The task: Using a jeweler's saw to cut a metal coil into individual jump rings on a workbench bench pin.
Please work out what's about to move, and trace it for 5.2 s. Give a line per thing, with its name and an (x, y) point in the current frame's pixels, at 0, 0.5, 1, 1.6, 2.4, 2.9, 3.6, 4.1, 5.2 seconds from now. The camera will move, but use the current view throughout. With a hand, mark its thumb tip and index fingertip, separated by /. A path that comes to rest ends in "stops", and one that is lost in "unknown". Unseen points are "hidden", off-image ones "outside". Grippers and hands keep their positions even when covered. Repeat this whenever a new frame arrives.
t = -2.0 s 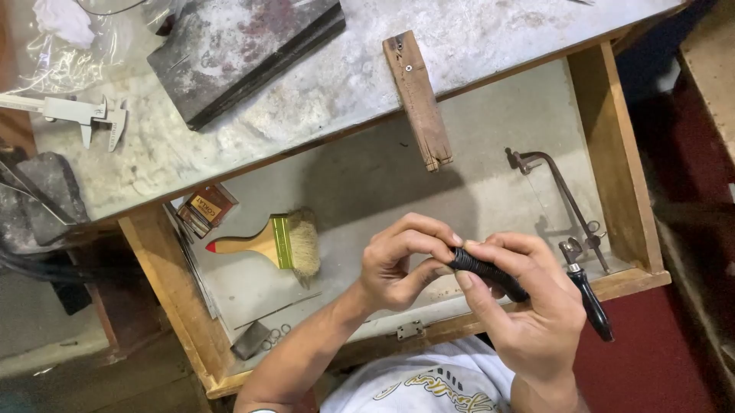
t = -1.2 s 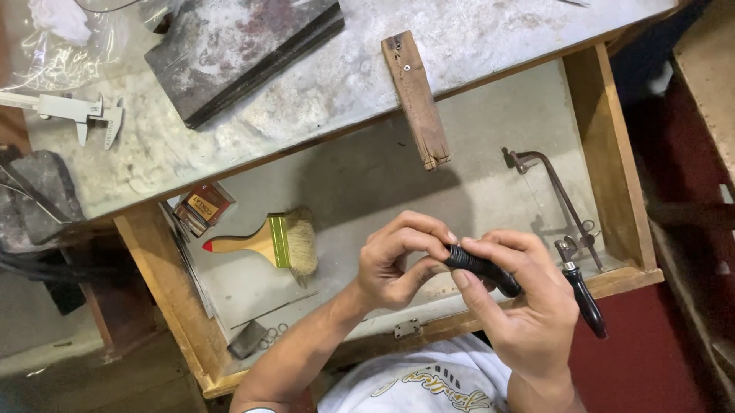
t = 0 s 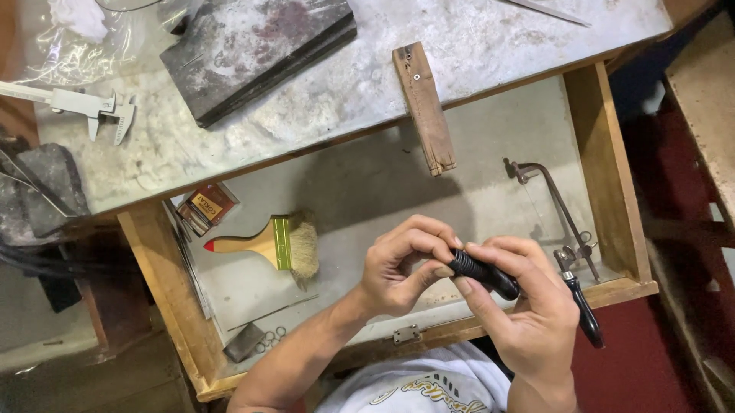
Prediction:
black wire coil: (482, 272) (482, 275) (479, 275) (471, 260) (469, 275) (472, 291) (471, 269) (473, 259) (476, 258)
long thin metal file: (544, 10) (544, 10) (544, 10) (544, 10) (532, 22) (550, 42) (662, 130) (575, 347) (518, 331)
left hand: (445, 266)/(446, 259) (447, 275)/(450, 265) (445, 275)/(450, 268) (444, 263)/(445, 252) (437, 277)/(439, 265) (440, 295)/(443, 287) (442, 272)/(441, 260) (449, 263)/(449, 254) (448, 263)/(447, 254)
right hand: (461, 278)/(474, 250) (463, 284)/(475, 256) (461, 284)/(473, 254) (585, 172)/(592, 142) (575, 36)/(569, 30) (584, 63)/(578, 44) (641, 212)/(632, 153) (500, 293)/(527, 302) (476, 286)/(488, 285)

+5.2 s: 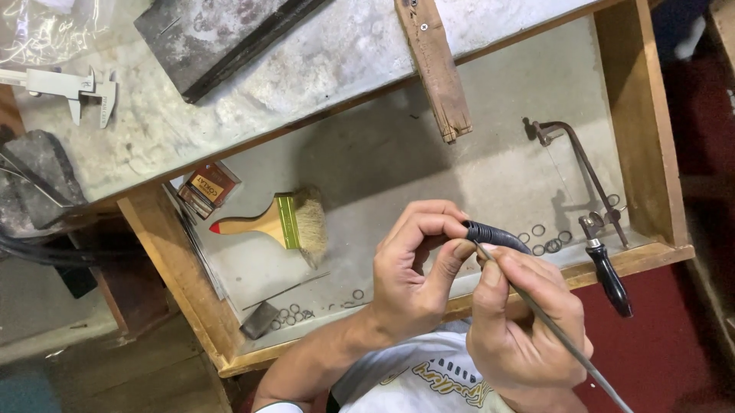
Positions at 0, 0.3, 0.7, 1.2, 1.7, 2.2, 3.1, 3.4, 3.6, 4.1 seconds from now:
black wire coil: (496, 235) (495, 234) (496, 235) (498, 236) (494, 234) (491, 242) (463, 288) (459, 298) (457, 302) (456, 306)
long thin metal file: (556, 330) (558, 330) (561, 330) (561, 333) (577, 332) (695, 161) outside stops
left hand: (464, 243)/(463, 232) (464, 243)/(463, 233) (465, 244)/(463, 233) (466, 245)/(464, 237) (460, 243)/(458, 234) (454, 239)/(454, 231) (440, 261)/(450, 255) (438, 263)/(449, 261) (438, 272)/(449, 271) (437, 272)/(450, 274)
right hand: (497, 266)/(510, 264) (494, 266)/(507, 262) (495, 264)/(511, 263) (496, 268)/(513, 265) (498, 264)/(509, 259) (635, 153)/(591, 170) (490, 252)/(483, 214) (483, 298)/(494, 269) (459, 300)/(477, 274) (455, 297)/(475, 277)

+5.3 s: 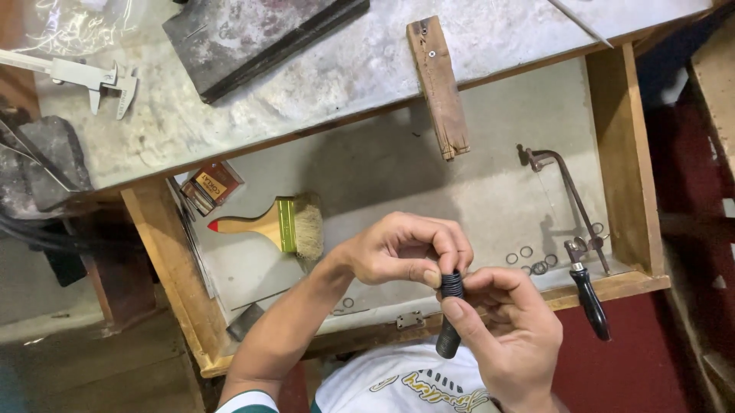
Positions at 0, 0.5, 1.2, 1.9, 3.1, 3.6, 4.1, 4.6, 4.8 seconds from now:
black wire coil: (451, 312) (456, 308) (460, 294) (468, 263) (455, 184) (444, 156) (438, 148) (437, 152) (435, 157)
small dark jump ring: hidden hidden (461, 258) (349, 93) (362, 84) stops
left hand: (437, 277)/(446, 276) (444, 274)/(451, 273) (454, 262)/(456, 265) (368, 91)/(359, 91) (449, 190)/(466, 178) (450, 179)/(459, 154) (452, 172)/(458, 146) (451, 171)/(456, 153) (447, 177)/(453, 165)
right hand: (449, 302)/(469, 285) (459, 293)/(475, 277) (469, 279)/(479, 263) (473, 259)/(484, 248) (458, 207)/(472, 201) (465, 173)/(471, 174) (461, 163)/(469, 166) stops

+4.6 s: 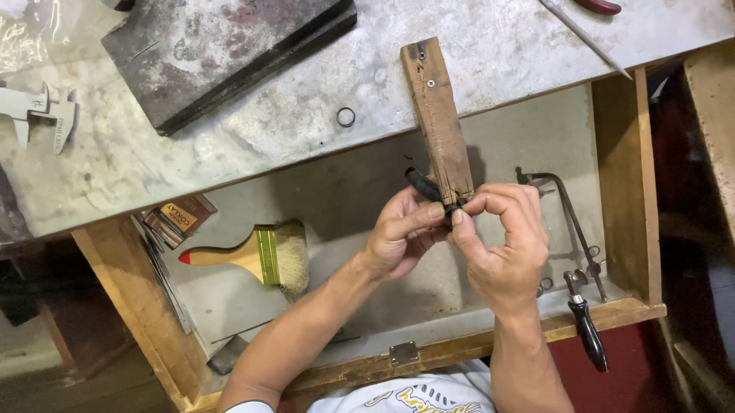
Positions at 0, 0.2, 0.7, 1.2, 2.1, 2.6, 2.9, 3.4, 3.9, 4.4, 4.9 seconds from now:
jeweler's saw with black handle: (579, 239) (579, 239) (579, 239) (579, 239) (591, 224) (504, 180) (511, 184) (520, 199) (486, 231) (462, 227) (462, 230)
left hand: (444, 209)/(449, 187) (439, 212)/(446, 197) (441, 201)/(434, 184) (438, 210)/(437, 181) (439, 212)/(439, 177) (441, 208)/(440, 174) (440, 207)/(442, 174) (442, 211)/(446, 178) (442, 211)/(447, 172) (439, 210)/(440, 179) (440, 210)/(440, 180)
right hand: (459, 206)/(466, 210) (459, 204)/(467, 208) (459, 202)/(466, 204) (522, 262)/(537, 251) (551, 297)/(541, 270) (488, 244)/(486, 234) (490, 238)/(488, 225) (473, 275)/(480, 241) (458, 283)/(473, 261) (464, 296)/(468, 272) (463, 299)/(470, 276)

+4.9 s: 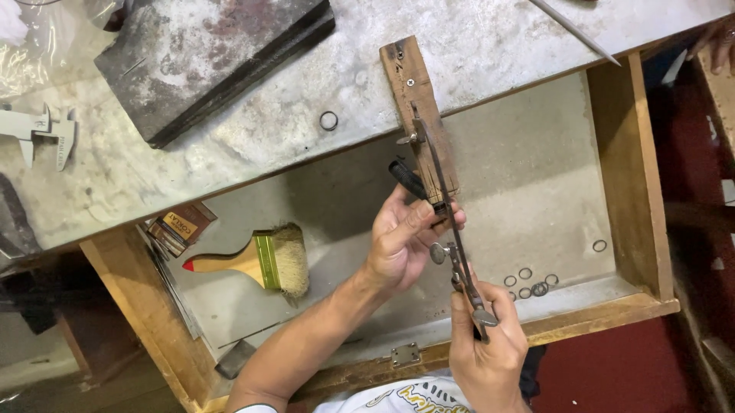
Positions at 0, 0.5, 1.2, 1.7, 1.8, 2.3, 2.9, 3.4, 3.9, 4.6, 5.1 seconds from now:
jeweler's saw with black handle: (455, 229) (455, 229) (453, 222) (459, 243) (458, 244) (457, 244) (455, 234) (450, 214) (448, 212) (448, 212) (452, 226)
right hand: (457, 300)/(464, 276) (459, 302)/(459, 288) (455, 292)/(462, 271) (462, 309)/(464, 298) (459, 311)/(467, 285) (459, 313)/(468, 286) (455, 299)/(463, 275) (449, 285)/(450, 272) (450, 283)/(457, 255) (449, 281)/(453, 256) (453, 294)/(461, 264)

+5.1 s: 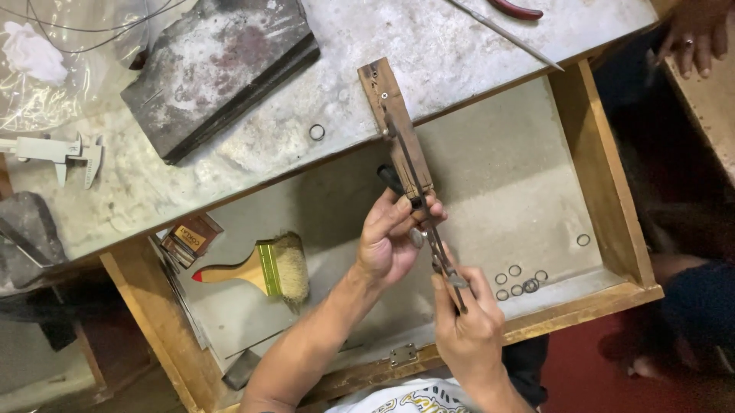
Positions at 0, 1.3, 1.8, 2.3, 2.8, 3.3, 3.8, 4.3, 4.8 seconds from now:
black wire coil: (396, 185) (416, 199) (416, 202) (416, 202) (416, 202) (416, 202) (416, 204) (415, 239) (435, 244)
jeweler's saw with black handle: (430, 218) (431, 257) (449, 268) (461, 287) (524, 275) (601, 251) (582, 242) (563, 246) (563, 246)
small dark jump ring: hidden hidden (418, 227) (418, 252) (429, 255) hidden hidden hidden hidden
left hand: (407, 201)/(420, 188) (414, 220)/(425, 204) (416, 234)/(431, 226) (412, 251)/(425, 232) (423, 252)/(436, 249) (447, 241)/(438, 229) (407, 205)/(412, 180) (409, 233)/(425, 202) (340, 163)/(311, 129)
right hand: (436, 282)/(441, 253) (441, 306)/(451, 282) (449, 320)/(452, 296) (449, 340)/(456, 311) (484, 329)/(497, 306) (543, 319)/(569, 302) (550, 298)/(568, 278) (420, 266)/(428, 231) (435, 248)/(451, 231)

